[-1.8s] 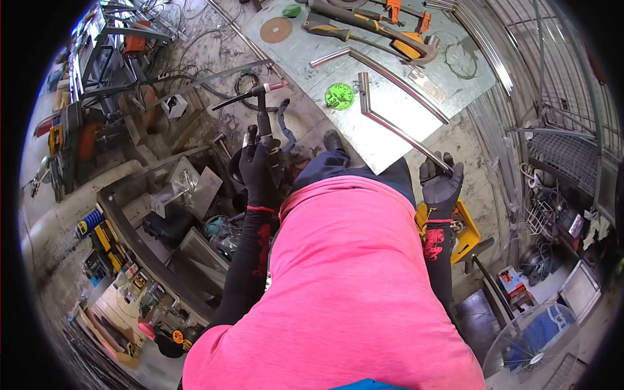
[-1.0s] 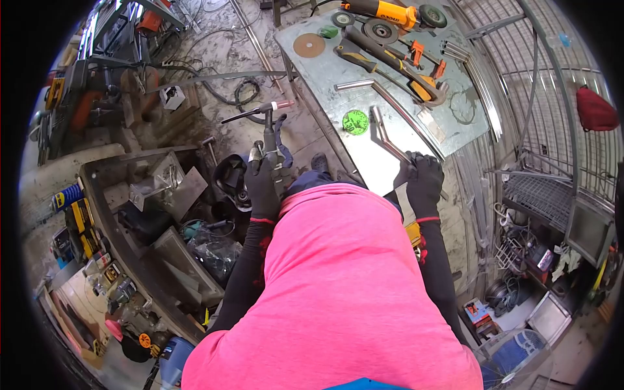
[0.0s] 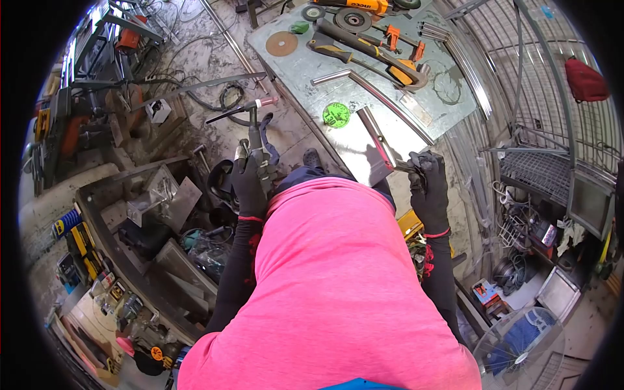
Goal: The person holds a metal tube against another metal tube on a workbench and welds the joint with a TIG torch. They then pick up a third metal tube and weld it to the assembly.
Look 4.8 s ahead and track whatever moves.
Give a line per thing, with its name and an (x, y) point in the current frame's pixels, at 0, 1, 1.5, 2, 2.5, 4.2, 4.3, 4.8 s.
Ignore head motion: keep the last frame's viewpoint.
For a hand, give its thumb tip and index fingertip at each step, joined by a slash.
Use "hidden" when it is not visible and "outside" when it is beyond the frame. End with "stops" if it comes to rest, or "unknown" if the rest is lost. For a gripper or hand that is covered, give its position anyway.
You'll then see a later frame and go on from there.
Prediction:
TIG welding torch: (254, 132) (252, 138) (252, 138) (252, 163) (253, 162) (315, 232) (319, 232) (321, 243)
angled steel tube assembly: (399, 168) (395, 160) (379, 158) (382, 159) (382, 158) (390, 157) stops
left hand: (254, 154)/(255, 147) (252, 158)/(255, 154) (252, 158)/(253, 155) (255, 184)/(254, 176) (255, 188)/(249, 178) (329, 247)/(333, 248) (333, 248)/(337, 249) (330, 254)/(336, 253)
right hand: (414, 173)/(413, 155) (410, 172)/(403, 158) (398, 163)/(390, 151) (396, 162)/(395, 149) (398, 161)/(408, 142) (390, 154)/(392, 161) (398, 154)/(396, 159) (397, 154)/(400, 155)

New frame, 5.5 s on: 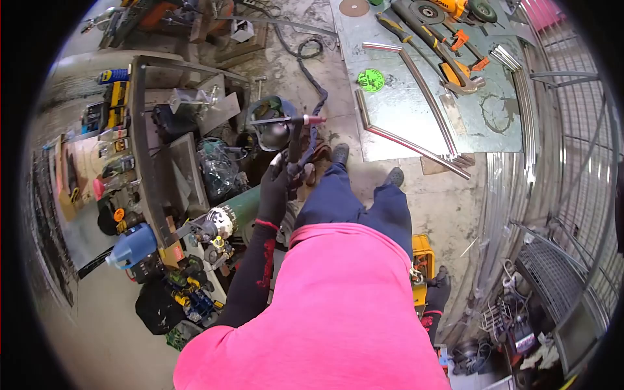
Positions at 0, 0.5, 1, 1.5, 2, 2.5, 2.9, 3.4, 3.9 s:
TIG welding torch: (294, 146) (306, 116) (308, 118) (311, 120) (317, 121) (316, 121) (317, 122) (320, 120) (323, 121)
angled steel tube assembly: (405, 142) (405, 142) (405, 142) (397, 138) (384, 134) (379, 133) (365, 128) (353, 120) (353, 120)
thin filler rod: hidden (442, 196) (384, 197) (405, 157) (397, 146) (392, 150) (370, 133) (373, 142) (372, 140)
left hand: (294, 165)/(295, 154) (290, 131)/(299, 124) (291, 131)/(301, 120) (295, 130)/(305, 129) (303, 131)/(312, 129) (302, 132)/(311, 133) (302, 133)/(310, 134) (303, 133)/(311, 134) (306, 132)/(314, 129)
right hand: (441, 270)/(437, 269) (432, 194)/(428, 169) (383, 145)/(390, 134) (382, 130)/(381, 122) (372, 126)/(378, 119) (373, 117)/(378, 120) (371, 116)/(375, 112) (361, 120)/(368, 120) (362, 118)/(369, 119)

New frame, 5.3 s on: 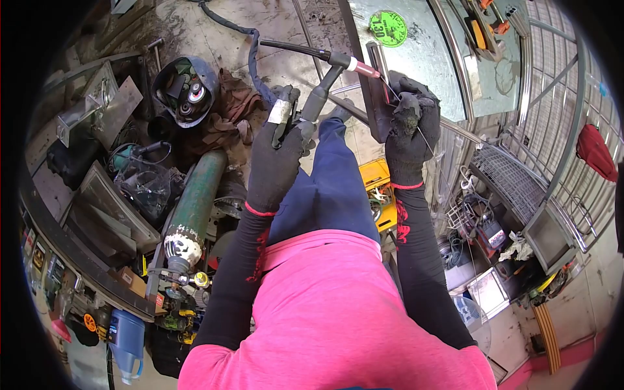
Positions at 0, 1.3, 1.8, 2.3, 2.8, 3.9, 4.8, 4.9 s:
right hand: (405, 97)/(403, 89) (405, 97)/(402, 87) (404, 97)/(402, 88) (405, 96)/(402, 88) (405, 97)/(401, 93) (414, 104)/(410, 90) (422, 103)/(411, 93) (422, 104)/(412, 93)

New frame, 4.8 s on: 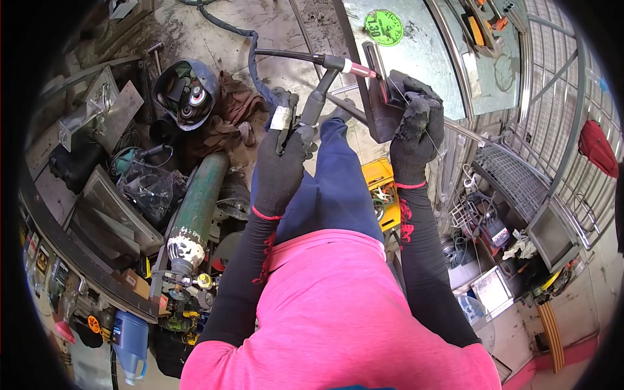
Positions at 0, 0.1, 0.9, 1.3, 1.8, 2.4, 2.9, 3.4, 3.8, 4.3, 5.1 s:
TIG welding torch: (316, 101) (316, 100) (223, 123) (211, 120) (301, 96) (315, 86) (298, 96) (304, 103) (320, 102) stops
angled steel tube assembly: (392, 105) (392, 105) (392, 105) (416, 106) (417, 107) (408, 109) (404, 101) stops
thin filler rod: (427, 134) (427, 134) (478, 202) (471, 177) (460, 178) (461, 181) (468, 206) (467, 149) (441, 137) (436, 137) (434, 134)
left hand: (300, 135)/(301, 129) (300, 136)/(299, 129) (218, 141)/(230, 129) (202, 146)/(210, 130) (275, 131)/(281, 122) (289, 114)/(293, 109) (277, 127)/(284, 119) (290, 133)/(294, 116) (306, 129)/(304, 107) (306, 129)/(306, 111) (308, 130)/(306, 112)
right hand: (419, 103)/(408, 92) (418, 103)/(409, 92) (479, 160)/(473, 152) (471, 128)/(459, 120) (458, 127)/(455, 129) (463, 129)/(455, 128) (476, 172)/(469, 152) (452, 120)/(439, 105) (418, 107)/(409, 94) (412, 109)/(406, 94) (412, 109)/(405, 92)

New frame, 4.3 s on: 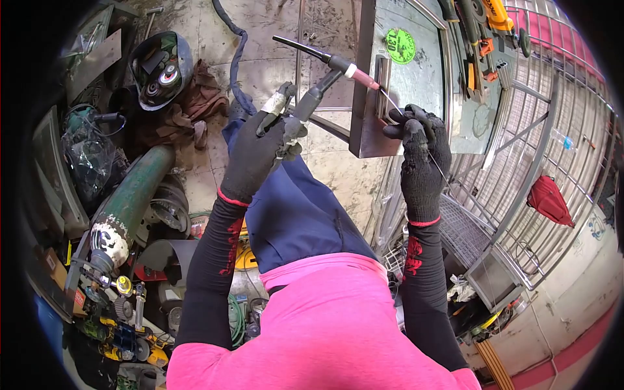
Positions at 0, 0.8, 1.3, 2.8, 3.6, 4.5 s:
left hand: (289, 121)/(291, 105) (290, 124)/(291, 106) (296, 124)/(296, 124) (299, 135)/(295, 116) (298, 137)/(299, 120) (300, 134)/(294, 111)

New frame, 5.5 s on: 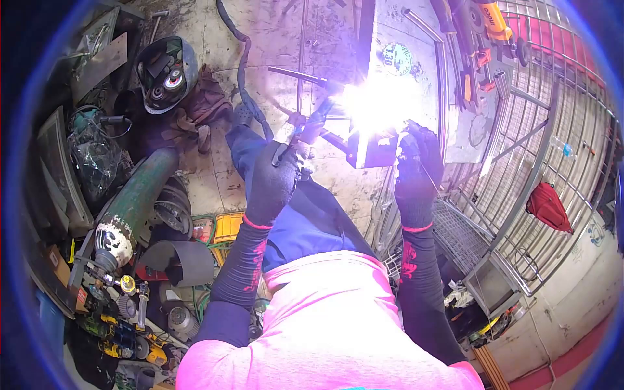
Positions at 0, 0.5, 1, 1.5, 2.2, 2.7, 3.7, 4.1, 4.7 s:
TIG welding torch: (317, 119) (316, 122) (315, 122) (241, 114) (316, 146) stops
thin filler rod: (424, 168) (447, 195) (450, 199) (471, 207) (430, 196) (417, 184) (418, 186) (418, 186) (439, 190)
left hand: (297, 146)/(304, 143) (299, 146)/(305, 143) (297, 145)/(302, 139) (234, 143)/(252, 132) (300, 172)/(308, 166) (303, 177)/(310, 172) stops
right hand: (406, 141)/(402, 123) (436, 148)/(421, 128) (441, 151)/(423, 127) (468, 166)/(452, 151) (411, 172)/(402, 160) (394, 159)/(390, 145) (391, 154)/(385, 145) (391, 155)/(385, 144) (418, 158)/(410, 143)

